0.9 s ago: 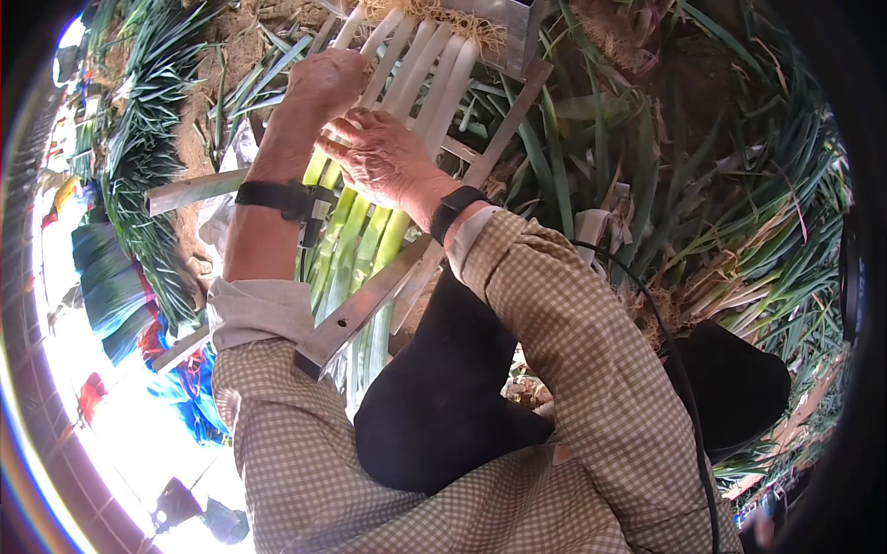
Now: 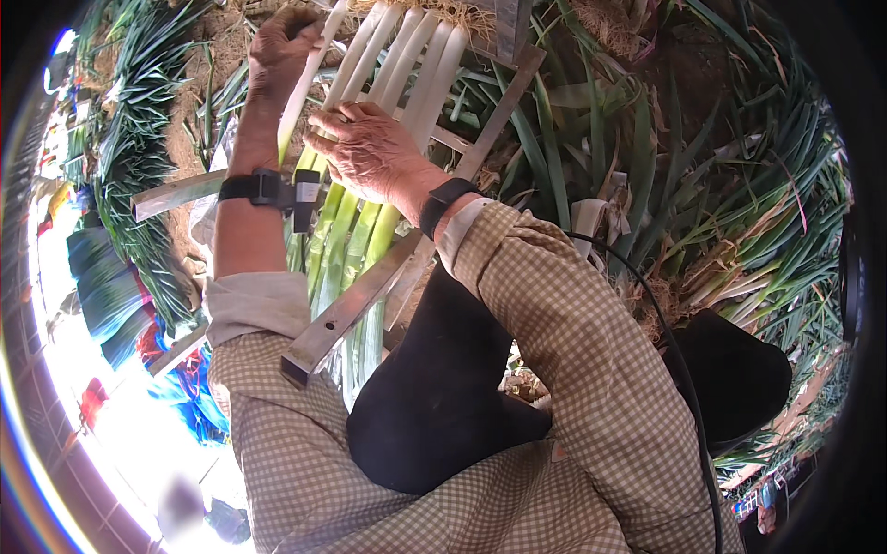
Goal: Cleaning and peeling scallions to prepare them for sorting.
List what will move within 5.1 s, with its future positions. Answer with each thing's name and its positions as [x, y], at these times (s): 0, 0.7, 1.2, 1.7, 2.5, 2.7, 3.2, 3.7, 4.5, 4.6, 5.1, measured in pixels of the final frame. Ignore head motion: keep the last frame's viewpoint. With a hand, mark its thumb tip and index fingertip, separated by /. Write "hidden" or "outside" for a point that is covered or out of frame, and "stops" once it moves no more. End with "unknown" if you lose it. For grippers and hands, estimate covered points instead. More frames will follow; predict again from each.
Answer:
peeled white-stemmed scallion: [288, 125] [344, 23] [243, 172] [301, 160] [290, 164] [290, 164] hidden hidden hidden hidden hidden
thick scallion with long green leaves: hidden hidden hidden hidden hidden hidden hidden hidden [728, 239] [743, 243] [755, 301]
left hand: [324, 27]/[327, 25] [354, 54]/[355, 47] [264, 71]/[257, 62] [331, 75]/[328, 62] [282, 44]/[270, 34] [299, 126]/[295, 120] [299, 163]/[297, 154] [296, 138]/[289, 119] [680, 76]/[651, 45] [717, 256]/[701, 242] [696, 333]/[684, 338]
right hand: [333, 164]/[309, 135] [338, 161]/[318, 133] [322, 173]/[301, 143] [342, 165]/[319, 139] [333, 158]/[317, 129] [339, 160]/[319, 127] [336, 161]/[304, 132] [661, 184]/[654, 160] [687, 262]/[678, 252] [706, 263]/[691, 247] [734, 273]/[728, 260]

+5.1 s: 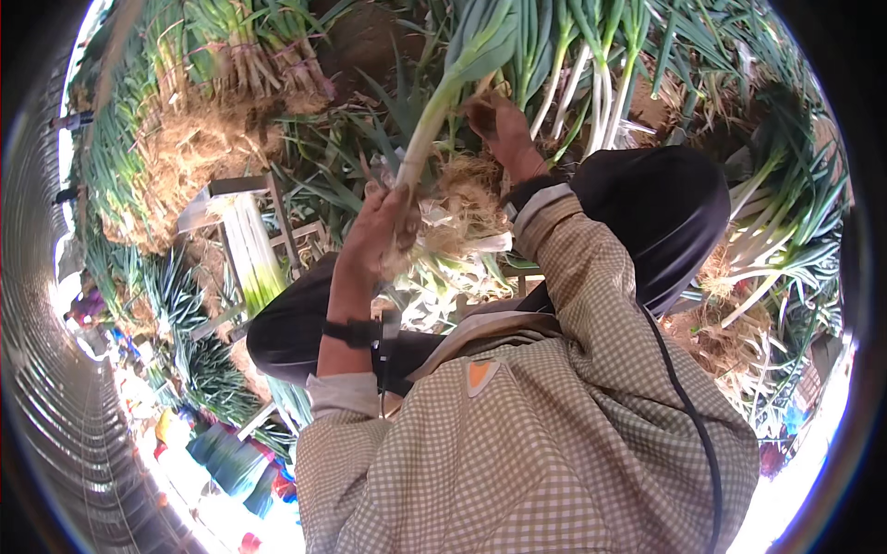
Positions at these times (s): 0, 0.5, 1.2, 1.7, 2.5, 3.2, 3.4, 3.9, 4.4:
thick scallion with long green leaves: [443, 100] [426, 114] [434, 110] [473, 24] [393, 74] [498, 43] [518, 39] [494, 49] [472, 45]
long green outer scallion leaf: hidden hidden hidden hidden [353, 30] [338, 94] [281, 115] hidden hidden
left hand: [404, 188]/[419, 197] [428, 190]/[404, 161] [442, 132]/[415, 120] [352, 181]/[353, 173] [405, 95]/[388, 69] [361, 166]/[380, 162] [313, 187]/[344, 187] [436, 180]/[415, 141] [321, 158]/[366, 141]
right hand: [492, 93]/[479, 95] [433, 105]/[423, 104] [410, 34]/[407, 28] outside [398, 7]/[366, 12] outside unknown

